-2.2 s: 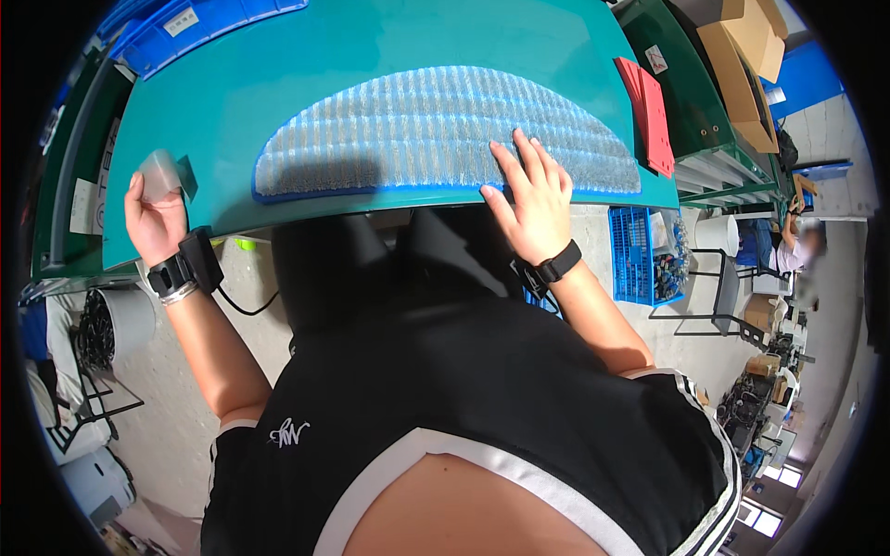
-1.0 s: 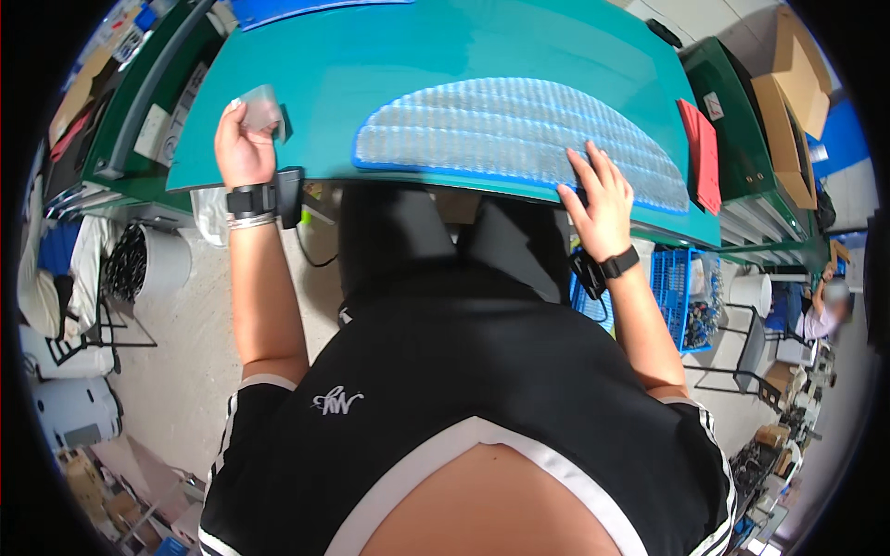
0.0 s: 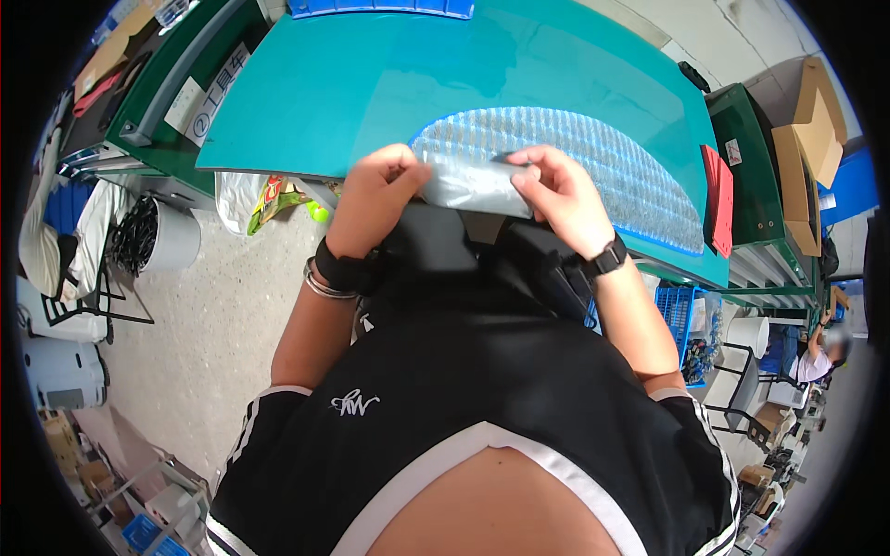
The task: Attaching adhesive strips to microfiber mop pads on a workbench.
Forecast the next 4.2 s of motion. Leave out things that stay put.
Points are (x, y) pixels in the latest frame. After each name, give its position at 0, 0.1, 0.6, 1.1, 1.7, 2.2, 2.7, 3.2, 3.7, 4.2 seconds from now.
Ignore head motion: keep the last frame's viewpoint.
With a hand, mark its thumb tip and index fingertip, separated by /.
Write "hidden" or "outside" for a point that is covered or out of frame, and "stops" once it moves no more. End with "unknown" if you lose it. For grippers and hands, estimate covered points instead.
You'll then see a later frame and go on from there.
clear adhesive tape strip: (473, 185) (459, 166) (450, 166) (484, 165) (486, 176) (517, 185) (530, 187) (553, 192) (561, 194) (575, 198)
left hand: (425, 169)/(409, 188) (414, 152)/(391, 171) (408, 149)/(386, 161) (440, 153)/(415, 165) (446, 162)/(428, 164) (476, 169)/(466, 171) (491, 173)/(477, 174) (518, 181)/(505, 181) (528, 179)/(513, 178) (547, 183)/(530, 185)
right hand: (514, 183)/(509, 170) (502, 161)/(508, 148) (489, 165)/(497, 159) (529, 164)/(534, 166) (526, 177)/(532, 180) (554, 188)/(561, 192) (565, 189)/(573, 193) (584, 196)/(591, 201) (593, 198)/(600, 202) (602, 205)/(610, 208)

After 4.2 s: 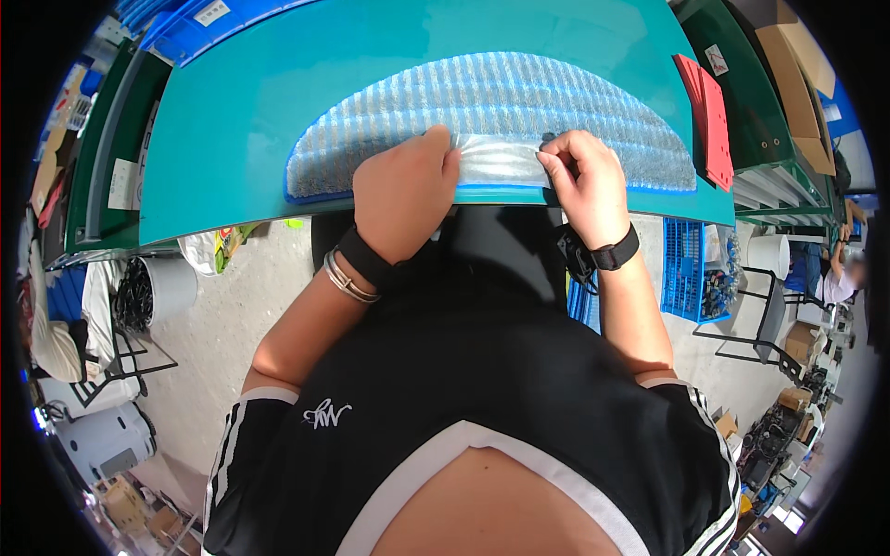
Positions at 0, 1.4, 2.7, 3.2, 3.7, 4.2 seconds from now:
clear adhesive tape strip: (499, 160) (490, 169) (556, 171) (557, 169) (591, 168) (607, 171)
left hand: (456, 154)/(435, 163) (443, 162)/(424, 169) (516, 160)/(501, 160) (516, 155)/(506, 156) (563, 174)/(547, 168) (579, 225)/(611, 179)
right hand: (542, 157)/(554, 159) (539, 164)/(547, 165) (595, 167)/(603, 168) (595, 165)/(601, 168) (622, 168)/(629, 167) (620, 170)/(626, 167)

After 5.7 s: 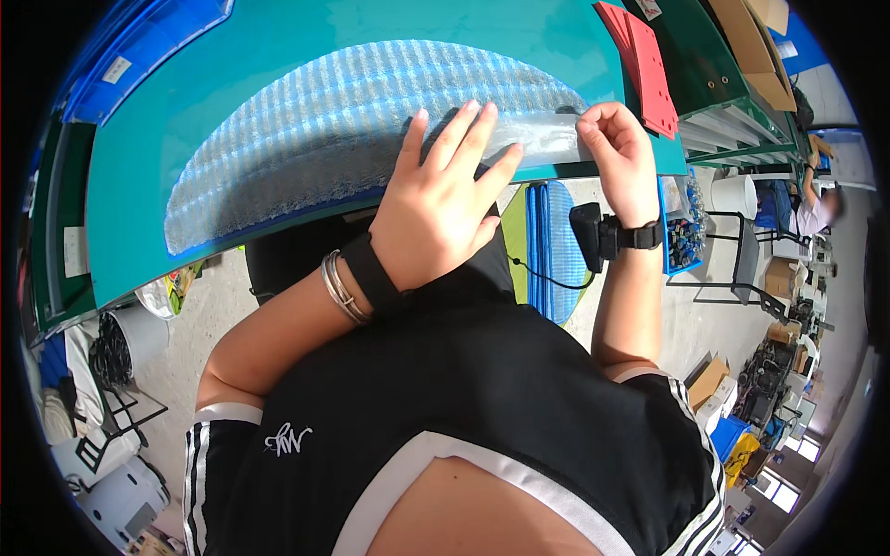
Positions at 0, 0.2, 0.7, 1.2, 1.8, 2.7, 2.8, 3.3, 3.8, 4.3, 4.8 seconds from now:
clear adhesive tape strip: (537, 139) (556, 136) (533, 136) (556, 135) (537, 111) (539, 107) (535, 105) (492, 104) (443, 102) (487, 101) (404, 111)
left hand: (489, 220)/(520, 149) (500, 219)/(523, 154) (493, 224)/(525, 153) (494, 224)/(522, 155) (518, 192)/(512, 111) (514, 192)/(514, 114) (514, 193)/(511, 115) (475, 184)/(461, 110) (470, 183)/(453, 118) (472, 182)/(452, 118) (427, 200)/(398, 133)
right hand: (579, 123)/(582, 123) (594, 123)/(598, 121) (553, 150)/(545, 138) (599, 135)/(602, 128) (577, 105)/(581, 104) (578, 105)/(583, 95) (583, 100)/(590, 90) (536, 92)/(538, 93) (474, 114)/(463, 102) (540, 101)/(543, 89) (437, 105)/(434, 95)

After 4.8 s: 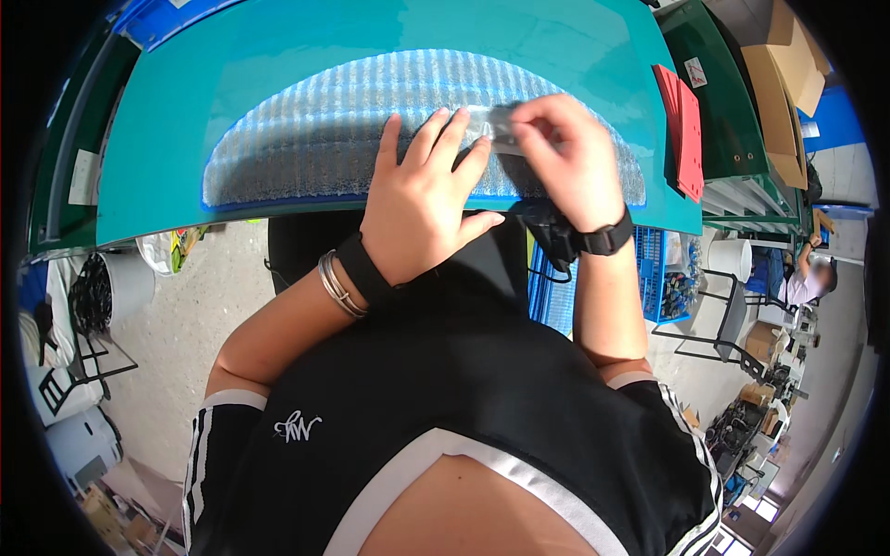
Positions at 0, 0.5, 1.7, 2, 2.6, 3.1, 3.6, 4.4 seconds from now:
clear adhesive tape strip: (491, 126) (497, 125) (500, 129) (500, 129) (430, 122) (462, 125) (416, 123) (428, 128)
left hand: (491, 215)/(481, 145) (486, 209)/(486, 138) (484, 175)/(487, 131) (487, 176)/(475, 135) (427, 162)/(419, 131) (417, 147)/(421, 132) (388, 144)/(379, 133) (383, 144)/(377, 130)
right hand: (522, 129)/(522, 119) (539, 142)/(547, 131) (536, 143)/(543, 129) (537, 142)/(543, 130) (455, 127)/(453, 128) (507, 136)/(510, 125) (464, 127)/(465, 120) (479, 138)/(479, 124)

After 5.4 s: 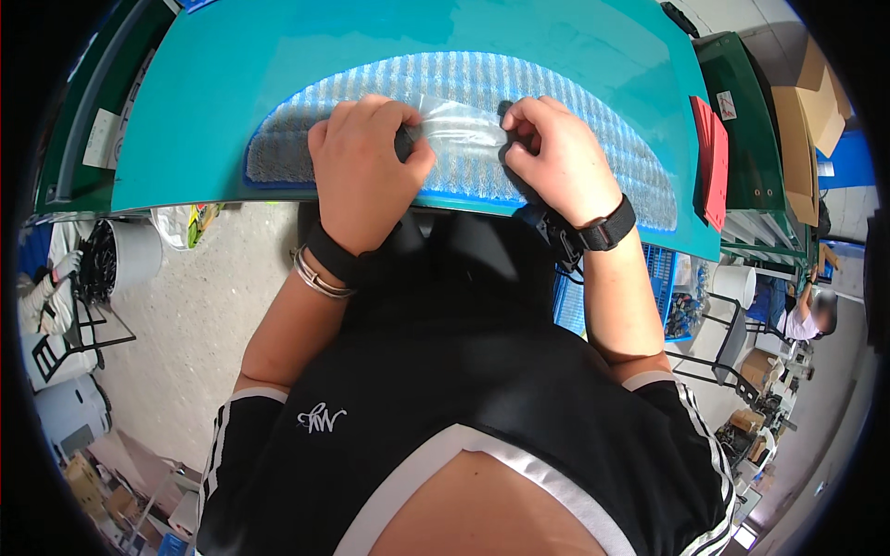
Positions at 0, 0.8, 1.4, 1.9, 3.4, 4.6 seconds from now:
clear adhesive tape strip: (463, 125) (433, 122) (391, 126) (423, 122) (330, 108) (341, 112)
left hand: (419, 142)/(411, 125) (403, 131)/(387, 123) (374, 132)/(357, 126) (374, 131)/(360, 123) (301, 127)/(286, 112) (292, 122)/(275, 91)
right hand: (517, 146)/(513, 131) (481, 125)/(478, 109) (427, 132)/(415, 115) (485, 136)/(475, 117) (384, 102)/(379, 89) (402, 118)/(396, 100)

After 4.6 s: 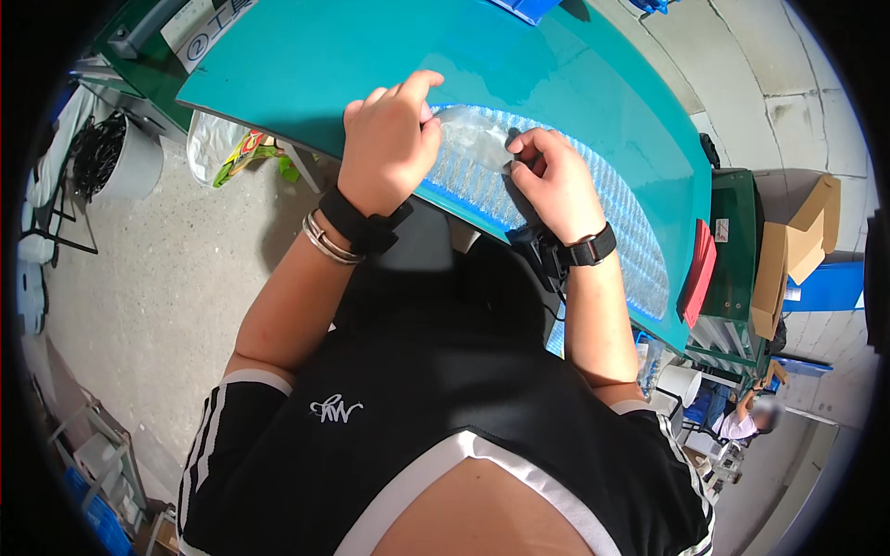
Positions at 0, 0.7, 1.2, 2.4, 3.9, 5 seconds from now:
clear adhesive tape strip: (474, 139) (409, 107) (439, 118) (444, 106) (526, 150) (532, 153)
left hand: (431, 124)/(431, 88) (401, 112)/(405, 90) (399, 107)/(401, 101) (437, 106)/(434, 96) (492, 136)/(484, 117) (487, 137)/(480, 122)
right hand: (516, 169)/(516, 151) (423, 119)/(426, 109) (480, 139)/(478, 126) (463, 107)/(465, 104) (567, 167)/(569, 161) (565, 184)/(572, 178)

